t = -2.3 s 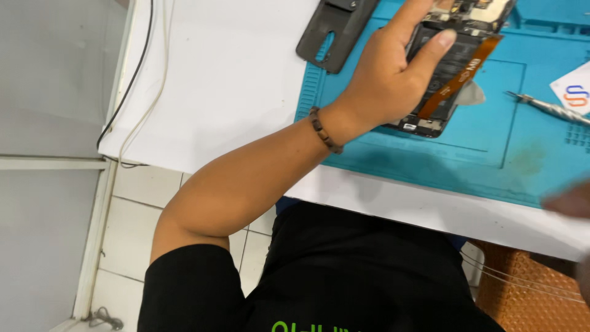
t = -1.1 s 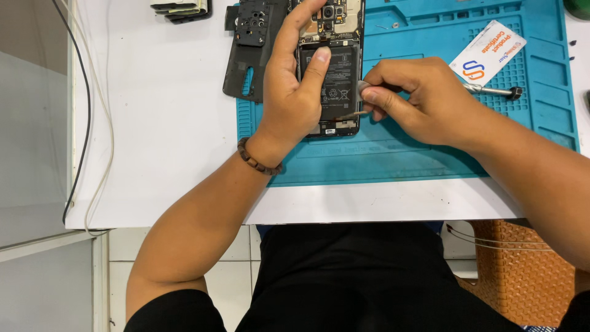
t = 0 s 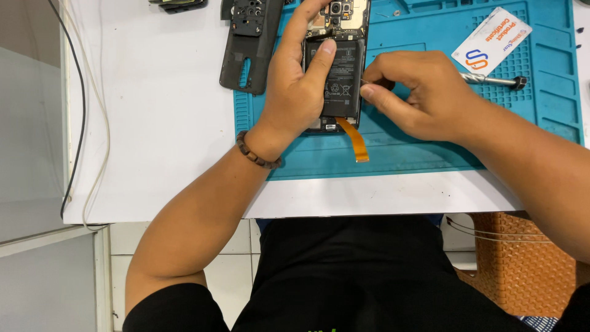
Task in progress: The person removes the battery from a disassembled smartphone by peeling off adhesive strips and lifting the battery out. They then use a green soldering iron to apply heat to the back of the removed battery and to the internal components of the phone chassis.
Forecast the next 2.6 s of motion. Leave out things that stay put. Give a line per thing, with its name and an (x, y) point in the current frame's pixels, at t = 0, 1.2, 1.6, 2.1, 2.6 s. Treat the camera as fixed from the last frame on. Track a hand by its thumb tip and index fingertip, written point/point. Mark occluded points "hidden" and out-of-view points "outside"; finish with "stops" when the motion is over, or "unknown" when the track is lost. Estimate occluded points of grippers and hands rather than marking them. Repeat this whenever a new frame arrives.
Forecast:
black phone battery: (337, 79) (382, 33) (404, 7) (393, 37) (366, 55)
open smartphone chassis with orange cable: (334, 63) (335, 56) (333, 62) (329, 81) (321, 94)
small metal pry pick: (364, 82) (425, 44) (458, 2) (422, 42) hidden
left hand: (330, 41)/outside (292, 23)/outside (311, 19)/outside (336, 36)/(311, 41) (341, 38)/(353, 63)
right hand: (366, 88)/(367, 92) (406, 43)/(411, 55) (441, 0)/(437, 20) (419, 48)/(425, 43) (408, 52)/(395, 51)

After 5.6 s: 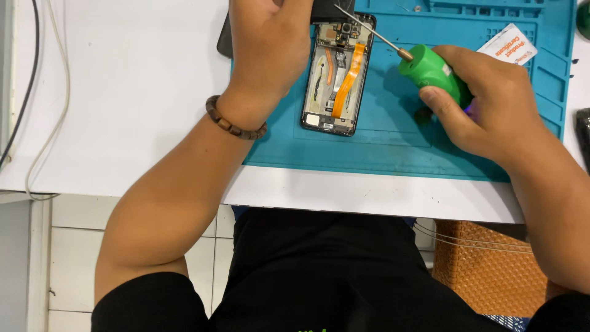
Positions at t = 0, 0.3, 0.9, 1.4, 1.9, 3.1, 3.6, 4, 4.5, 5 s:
black phone battery: (328, 7) (333, 8) (337, 6) (341, 3) (345, 12) outside outside outside outside outside
green soldering iron tool: (437, 77) (436, 76) (440, 75) (444, 69) (447, 66) (447, 54) (454, 58) (453, 54) (454, 60) (453, 60)
left hand: outside/(282, 12) outside/(294, 10) outside/(316, 4) outside outside/(322, 9) outside outside outside outside outside
right hand: (429, 90)/(428, 63) (427, 89)/(428, 61) (432, 87)/(432, 59) (436, 82)/(435, 55) (439, 81)/(440, 53) (444, 71)/(441, 34) (450, 70)/(451, 38) (445, 74)/(447, 35) (450, 74)/(452, 39) (448, 76)/(453, 47)

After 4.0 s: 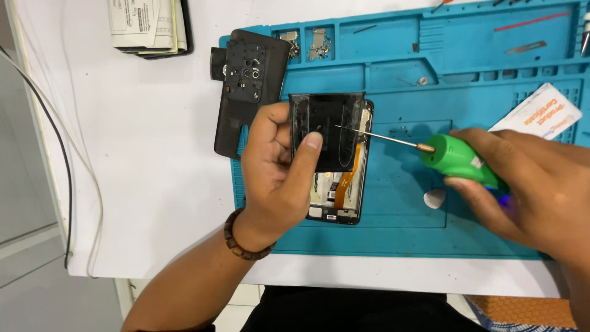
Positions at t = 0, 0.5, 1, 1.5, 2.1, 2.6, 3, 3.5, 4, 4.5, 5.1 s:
black phone battery: (325, 132) (329, 137) (332, 155) (330, 154) (331, 158) (316, 151) (320, 153) (349, 168) (379, 190) (374, 179) (375, 178)
green soldering iron tool: (461, 160) (464, 159) (462, 161) (463, 160) (468, 155) (455, 169) (459, 166) (505, 170) (471, 162) (462, 190) (472, 181)
left hand: (315, 135)/(311, 127) (319, 139)/(317, 129) (320, 157)/(319, 141) (318, 156)/(317, 139) (319, 158)/(321, 141) (305, 155)/(304, 136) (308, 156)/(306, 136) (336, 174)/(345, 144) (356, 202)/(370, 137) (363, 187)/(372, 154) (369, 195)/(375, 156)
right hand: (451, 183)/(454, 135) (460, 174)/(462, 134) (456, 179)/(462, 144) (456, 178)/(460, 139) (460, 174)/(468, 132) (449, 186)/(454, 151) (451, 184)/(456, 145) (502, 192)/(488, 142) (423, 181)/(436, 146) (418, 197)/(438, 176) (420, 192)/(430, 173)

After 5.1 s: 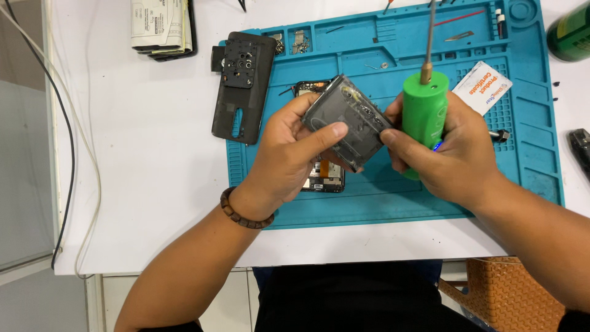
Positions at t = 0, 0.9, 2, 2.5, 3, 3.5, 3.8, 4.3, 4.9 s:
black phone battery: (348, 123) (263, 68) (259, 71) (258, 71) (258, 71) (259, 71) (259, 72) (258, 72) (250, 70)
green soldering iron tool: (424, 115) (380, 129) (379, 126) (381, 123) stops
left hand: (341, 126)/(345, 105) (251, 69)/(274, 53) (240, 69)/(247, 106) (241, 68)/(263, 84) (241, 69)/(258, 90) (243, 69)/(260, 93) (242, 68)/(261, 90) (241, 69)/(263, 85) (233, 67)/(260, 71)
right hand: (386, 133)/(392, 117) (373, 149)/(370, 113) (376, 147)/(374, 107) (377, 145)/(376, 106) (377, 145)/(375, 105) (376, 145)/(375, 105) (376, 143)/(376, 104) stops

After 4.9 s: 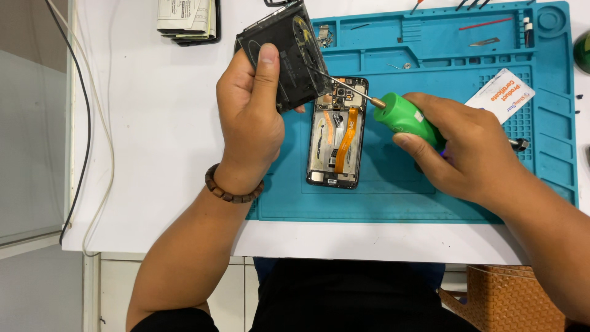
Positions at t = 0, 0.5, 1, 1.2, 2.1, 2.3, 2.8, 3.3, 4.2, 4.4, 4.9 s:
black phone battery: (284, 56) (283, 56) (286, 59) (287, 58) (294, 65) (295, 65) (301, 69) (303, 69) (306, 71) stops
green soldering iron tool: (407, 119) (408, 118) (406, 120) (406, 120) (411, 115) (410, 115) (413, 112) stops
left hand: (269, 51)/(293, 58) (269, 50)/(290, 62) (273, 51)/(294, 68) (274, 52)/(292, 73) (281, 57)/(297, 76) (282, 56)/(296, 79) (286, 61)/(299, 83) (286, 61)/(297, 86) (290, 65)/(306, 76) (290, 64)/(308, 69) (291, 65)/(302, 88)

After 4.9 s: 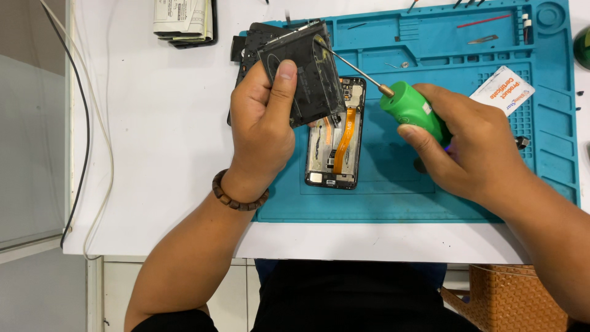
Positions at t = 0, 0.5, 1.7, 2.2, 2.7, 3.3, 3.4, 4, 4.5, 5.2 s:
black phone battery: (302, 74) (303, 75) (300, 77) (291, 72) (294, 72) (296, 75) (296, 75) (297, 75) (300, 77) (281, 55)
green soldering iron tool: (414, 109) (413, 109) (414, 111) (407, 121) (411, 115) (412, 113) (412, 113) (408, 119) (413, 114) (405, 121)
left hand: (287, 67)/(299, 89) (287, 67)/(303, 83) (288, 68)/(303, 87) (278, 62)/(294, 83) (283, 63)/(297, 80) (283, 66)/(296, 85) (283, 65)/(294, 87) (283, 66)/(291, 93) (285, 68)/(297, 90) (260, 56)/(283, 45)
right hand: (405, 130)/(404, 100) (406, 130)/(406, 99) (406, 130)/(406, 102) (402, 141)/(406, 101) (404, 136)/(407, 99) (404, 134)/(406, 99) (404, 134)/(406, 100) (402, 139)/(405, 104) (405, 134)/(406, 100) (399, 144)/(403, 103)

